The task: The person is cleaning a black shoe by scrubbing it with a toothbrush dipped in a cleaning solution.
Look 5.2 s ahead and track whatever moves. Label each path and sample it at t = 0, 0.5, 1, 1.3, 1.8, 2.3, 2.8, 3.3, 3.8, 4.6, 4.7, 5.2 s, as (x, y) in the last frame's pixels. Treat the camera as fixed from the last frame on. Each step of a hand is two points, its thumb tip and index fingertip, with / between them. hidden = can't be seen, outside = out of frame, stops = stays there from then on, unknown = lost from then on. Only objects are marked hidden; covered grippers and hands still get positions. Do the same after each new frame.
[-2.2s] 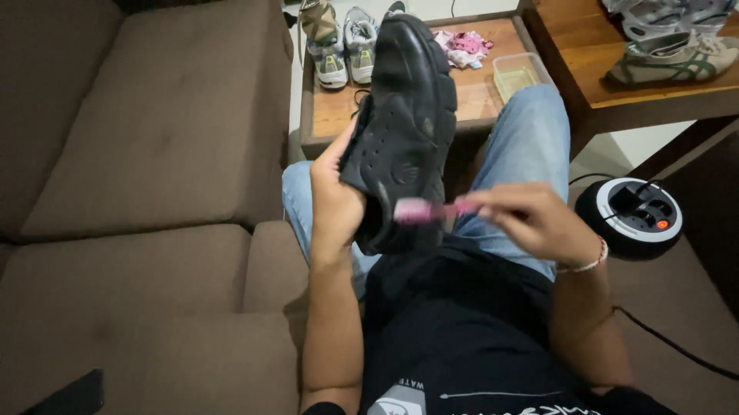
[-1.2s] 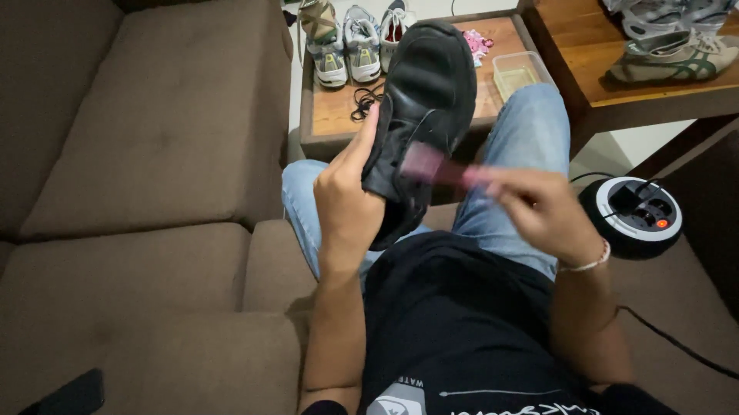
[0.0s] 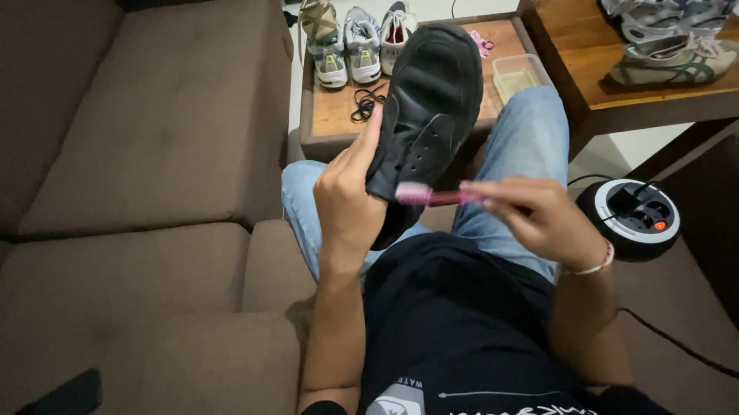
pink toothbrush: (464, 196) (477, 179) (485, 176) (497, 158) (469, 191) (465, 207) (464, 213) (474, 179) (467, 200) (488, 144) (476, 174) (477, 176)
right hand: (485, 210)/(463, 188) (501, 193)/(480, 165) (519, 183)/(491, 160) (521, 172)/(502, 150) (491, 201)/(471, 179) (492, 213)/(469, 198) (493, 217)/(465, 199) (503, 189)/(479, 181) (494, 209)/(469, 192) (510, 168)/(495, 145) (504, 193)/(482, 178) (505, 195)/(482, 175)

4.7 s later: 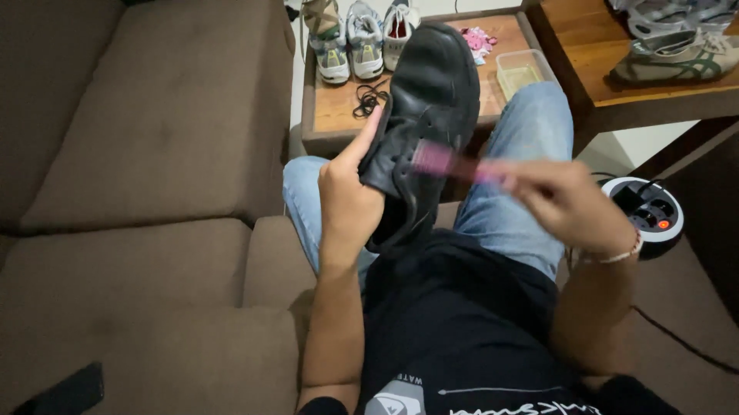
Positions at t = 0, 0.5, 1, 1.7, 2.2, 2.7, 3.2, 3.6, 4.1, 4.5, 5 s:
black leather shoe: (423, 135) (423, 136) (413, 134) (398, 126) (397, 126) (419, 134) (421, 135) (421, 137) (423, 141) (423, 139) (429, 141)
pink toothbrush: (478, 171) (479, 172) (474, 178) (468, 183) (469, 178) (484, 154) (483, 150) (465, 204) (480, 176) (495, 150) (490, 158)
left hand: (383, 154)/(377, 106) (382, 155)/(378, 107) (388, 155)/(363, 105) (381, 139)/(358, 95) (379, 138)/(360, 101) (383, 153)/(373, 107) (378, 157)/(376, 106) (379, 157)/(380, 107) (385, 157)/(379, 110) (391, 160)/(379, 109) (389, 162)/(385, 111)
right hand: (506, 189)/(484, 174) (507, 192)/(484, 172) (500, 196)/(477, 179) (490, 197)/(469, 170) (492, 190)/(471, 188) (506, 173)/(491, 149) (503, 173)/(489, 151) (489, 216)/(464, 188) (502, 194)/(482, 177) (517, 168)/(501, 149) (511, 176)/(493, 156)

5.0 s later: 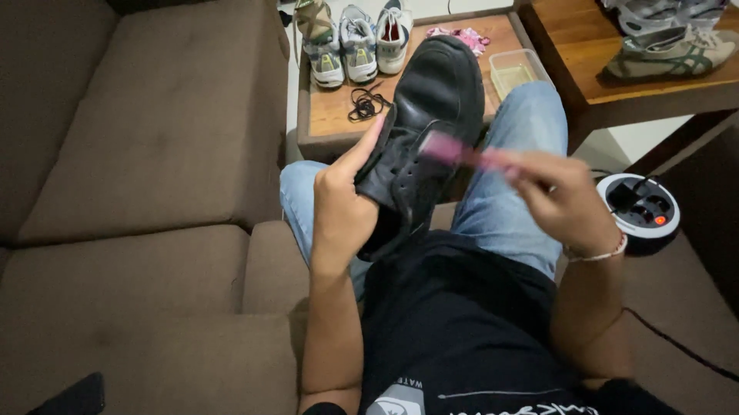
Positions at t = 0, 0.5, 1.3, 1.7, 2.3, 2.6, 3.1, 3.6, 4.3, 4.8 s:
pink toothbrush: (485, 159) (478, 162) (491, 155) (482, 168) (507, 135) (498, 142) (490, 154) (483, 182) (477, 198) (493, 156)
left hand: (383, 165)/(378, 115) (379, 170)/(381, 115) (384, 169)/(384, 117) (380, 169)/(384, 117) (387, 165)/(386, 115) (402, 165)/(386, 116) (396, 164)/(386, 114) (400, 160)/(384, 109) (387, 165)/(383, 114) (382, 161)/(376, 114)
right hand: (506, 177)/(488, 157) (501, 181)/(482, 164) (506, 174)/(490, 158) (509, 180)/(491, 161) (530, 161)/(515, 136) (526, 164)/(504, 135) (515, 175)/(498, 150) (510, 189)/(481, 177) (504, 209)/(479, 188) (512, 173)/(498, 151)

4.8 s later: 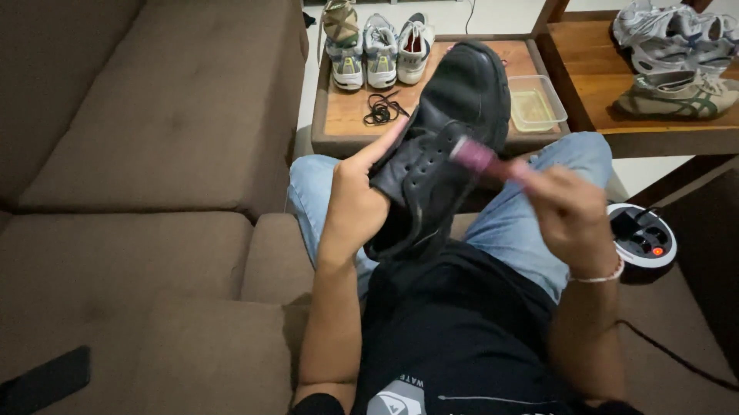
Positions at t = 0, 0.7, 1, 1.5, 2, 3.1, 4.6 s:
black leather shoe: (442, 151) (443, 146) (427, 136) (435, 142) (442, 148) (434, 143) (480, 130)
pink toothbrush: (509, 171) (482, 218) (496, 185) (493, 188) (478, 220) (491, 211) (572, 142)
left hand: (404, 163)/(404, 117) (411, 157)/(408, 112) (400, 144)/(390, 107) (413, 156)/(400, 108) (416, 157)/(411, 112) (410, 143)/(411, 109) (455, 135)/(447, 94)
right hand: (526, 188)/(516, 166) (507, 229)/(484, 207) (519, 200)/(504, 178) (513, 205)/(502, 179) (509, 225)/(483, 210) (518, 219)/(503, 200) (587, 164)/(579, 141)

